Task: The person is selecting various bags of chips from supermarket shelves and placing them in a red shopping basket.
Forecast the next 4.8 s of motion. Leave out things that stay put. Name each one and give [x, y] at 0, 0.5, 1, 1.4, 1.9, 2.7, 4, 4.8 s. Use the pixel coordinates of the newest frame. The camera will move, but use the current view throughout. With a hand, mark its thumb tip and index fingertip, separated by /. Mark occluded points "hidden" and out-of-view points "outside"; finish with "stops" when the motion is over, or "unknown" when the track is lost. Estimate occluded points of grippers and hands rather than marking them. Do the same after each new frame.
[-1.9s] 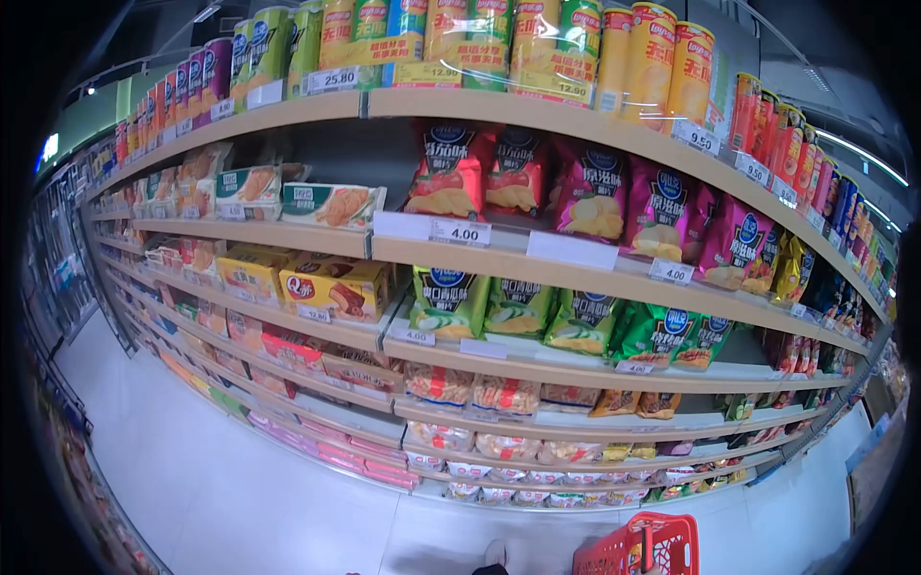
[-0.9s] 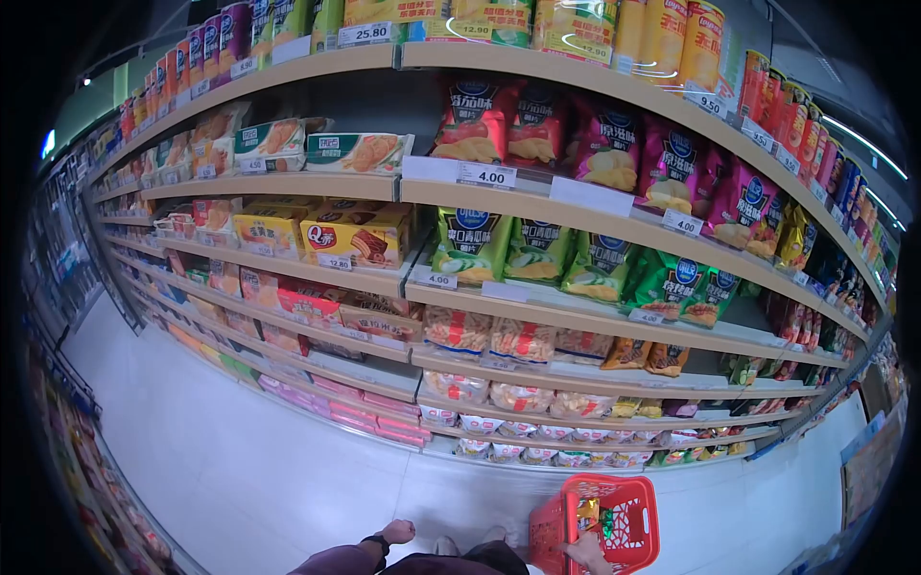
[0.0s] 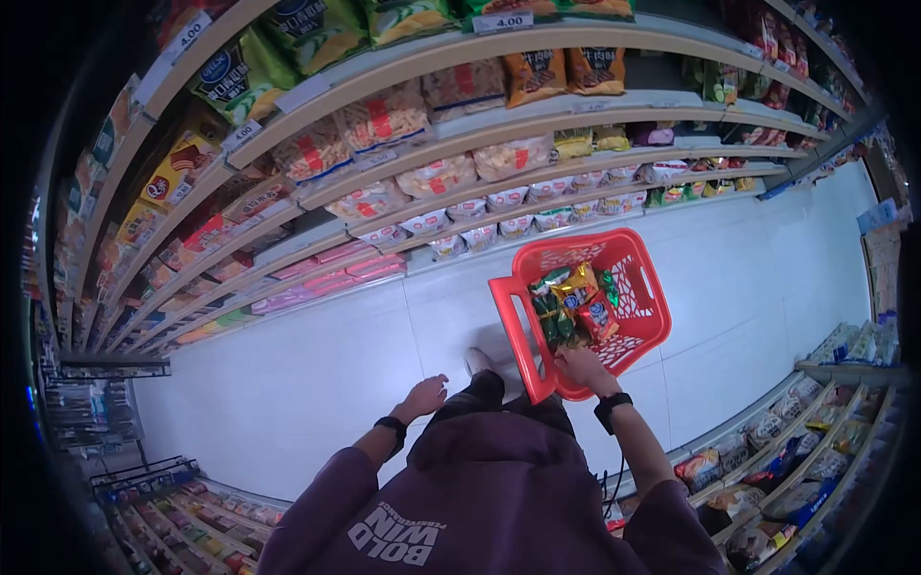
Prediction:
red shopping basket: [587, 309] [604, 311] [601, 296] [586, 289] [576, 298] [599, 283] [532, 391] [532, 391]
red tomato chips bag: [597, 321] [597, 321] [597, 321] [595, 311] [590, 324] [572, 330] [379, 332] [323, 373]
left hand: [444, 390]/[445, 382] [541, 357]/[539, 350] [533, 374]/[537, 361] [536, 375]/[529, 369] [533, 378]/[523, 374] [535, 370]/[539, 354] [351, 376]/[354, 344] [307, 431]/[295, 387]
right hand: [556, 359]/[562, 358] [625, 382]/[627, 384] [609, 328]/[612, 326] [606, 302]/[605, 294] [595, 301]/[595, 302] [591, 338]/[593, 329] [432, 343]/[439, 310] [314, 425]/[313, 353]

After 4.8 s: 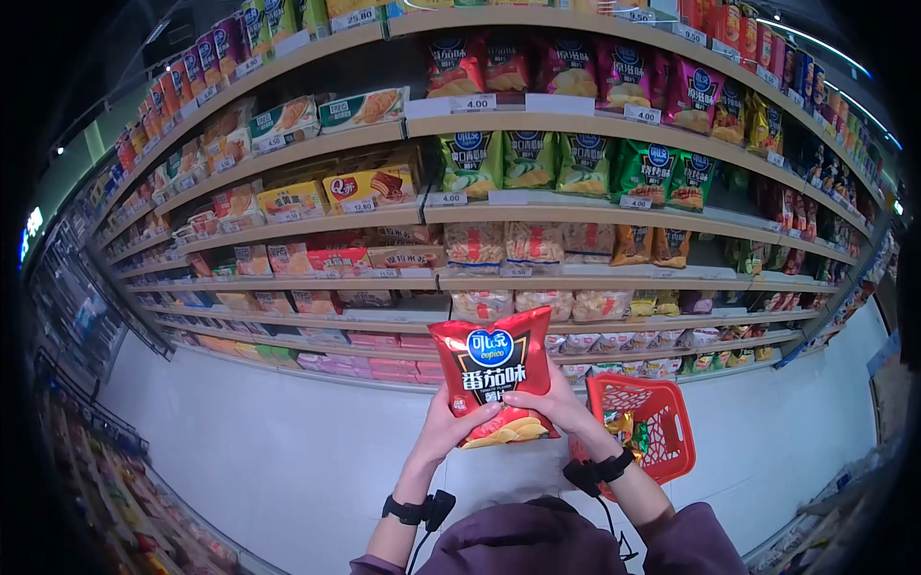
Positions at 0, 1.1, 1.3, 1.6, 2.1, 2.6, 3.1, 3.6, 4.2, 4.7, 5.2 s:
red tomato chips bag: [495, 378] [513, 383] [512, 392] [493, 398] [506, 408] [504, 415] [510, 389] [496, 415] [497, 426] [461, 319] [561, 91]
left hand: [489, 403]/[479, 374] [487, 408]/[478, 378] [490, 404]/[467, 373] [499, 423]/[486, 389] [505, 423]/[496, 395] [496, 419]/[494, 402] [491, 414]/[471, 383] [503, 443]/[490, 414] [505, 453]/[484, 416] [474, 351]/[462, 327] [468, 185]/[470, 180]
right hand: [508, 394]/[518, 347] [522, 401]/[531, 360] [536, 395]/[523, 380] [522, 404]/[524, 370] [517, 408]/[525, 372] [524, 396]/[524, 377] [506, 426]/[527, 377] [522, 410]/[515, 403] [500, 454]/[506, 408] [467, 338]/[479, 297] [566, 85]/[568, 81]

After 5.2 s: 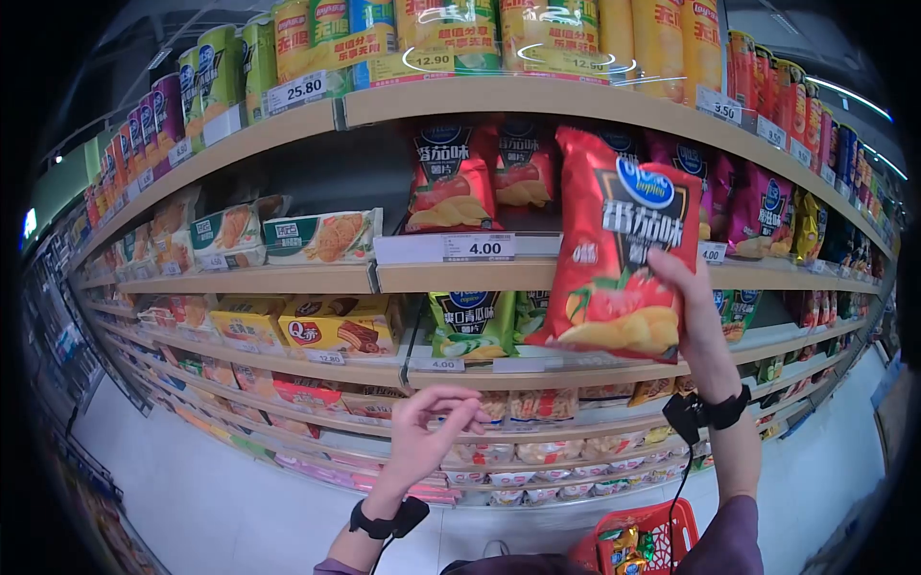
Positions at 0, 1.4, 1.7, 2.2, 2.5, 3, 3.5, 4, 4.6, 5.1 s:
red tomato chips bag: [623, 244] [535, 173] [529, 173] [534, 172] [526, 172] stops
red tomato chips bag: [452, 175] [444, 175] [442, 175] stops
left hand: [471, 409]/[475, 398] [457, 184]/[395, 152] [447, 147]/[418, 151] [430, 125]/[417, 137] [408, 121]/[413, 139] [420, 121]/[416, 142] [419, 119]/[417, 139] [409, 119]/[406, 145] [427, 117]/[437, 130] [425, 121]/[405, 139]
right hand: [650, 259]/[643, 237] [550, 170]/[555, 156] [553, 182]/[559, 150] [543, 184]/[559, 163] [544, 183]/[556, 162] [547, 183]/[565, 117] [540, 196]/[525, 122] [535, 211]/[508, 132] [535, 211]/[495, 147] [538, 210]/[495, 138]

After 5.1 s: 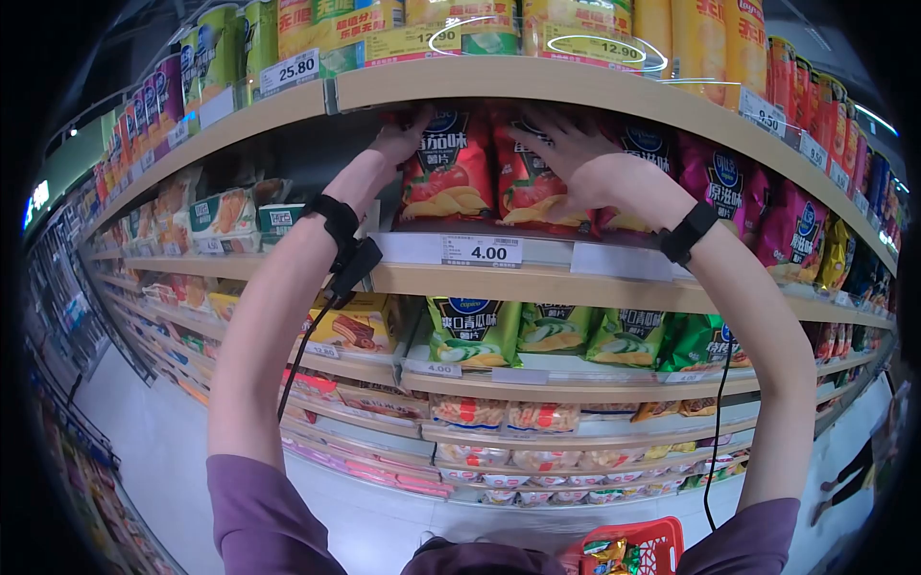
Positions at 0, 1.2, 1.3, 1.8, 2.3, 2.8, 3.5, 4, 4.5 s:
red shopping basket: [626, 552] [626, 552] [626, 552] [626, 552] [626, 552] [626, 552] [587, 551] [544, 548] [520, 540]
left hand: [435, 106]/[414, 124] [442, 157]/[428, 141] [441, 156]/[428, 144] [462, 426]/[469, 414] outside [428, 513]/[426, 512] [382, 555]/[378, 556] [358, 536]/[356, 536] [349, 541]/[347, 541]
right hand: [554, 211]/[509, 128] [539, 207]/[509, 130] [535, 206]/[510, 129] [485, 435]/[473, 397] [578, 558]/[590, 538] [553, 544]/[570, 530] [520, 559]/[537, 553] [477, 543]/[499, 529] [463, 525]/[487, 511]

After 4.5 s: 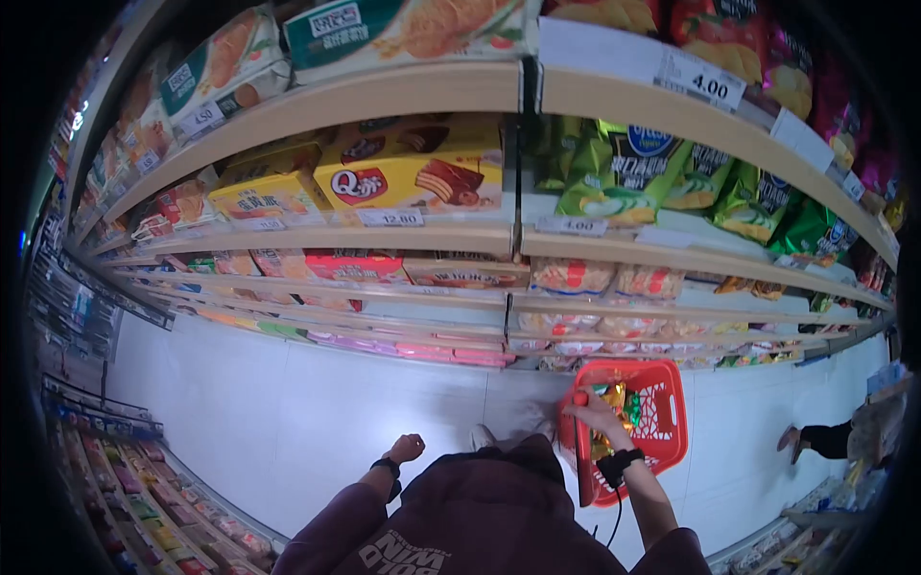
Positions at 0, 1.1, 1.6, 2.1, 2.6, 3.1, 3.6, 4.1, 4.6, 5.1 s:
gold spicy chips bag: [613, 400] [613, 400] [618, 402] [630, 425] [705, 386] [481, 461] [443, 413] [467, 425] [414, 397] [471, 428]
left hand: [422, 443]/[420, 443] [508, 483]/[503, 483] [516, 493]/[512, 494] [511, 486]/[507, 487] [543, 433]/[537, 408] [503, 457]/[478, 408] [438, 439]/[432, 397] [474, 462]/[456, 404] [438, 427]/[393, 379] [430, 456]/[413, 431]
right hand: [564, 411]/[580, 390] [600, 434]/[602, 428] [592, 404]/[591, 407] [640, 429]/[639, 427] [709, 411]/[709, 407] [548, 458]/[562, 422] [470, 455]/[496, 396] [488, 437]/[510, 389] [448, 463]/[472, 414] [484, 448]/[492, 402]

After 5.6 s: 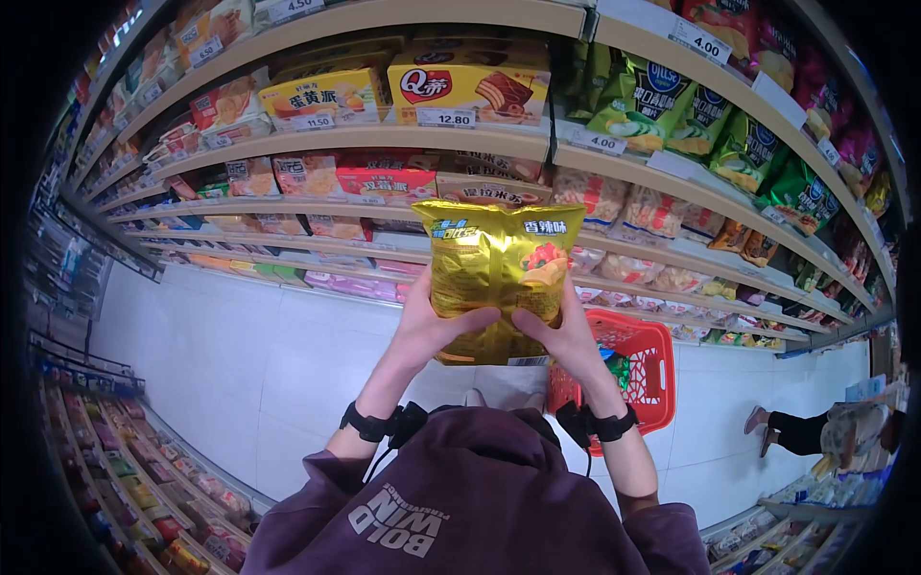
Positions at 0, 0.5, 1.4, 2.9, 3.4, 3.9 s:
gold spicy chips bag: [498, 280] [501, 281] [540, 294] [490, 301] [478, 289] [508, 306]
left hand: [493, 315]/[476, 264] [497, 315]/[480, 263] [498, 300]/[501, 276] [507, 339]/[476, 259] [483, 302]/[454, 261] [506, 327]/[479, 265]
right hand: [512, 312]/[534, 256] [511, 313]/[533, 262] [545, 306]/[536, 281] [525, 323]/[522, 296] [504, 335]/[517, 297] [495, 343]/[514, 303]

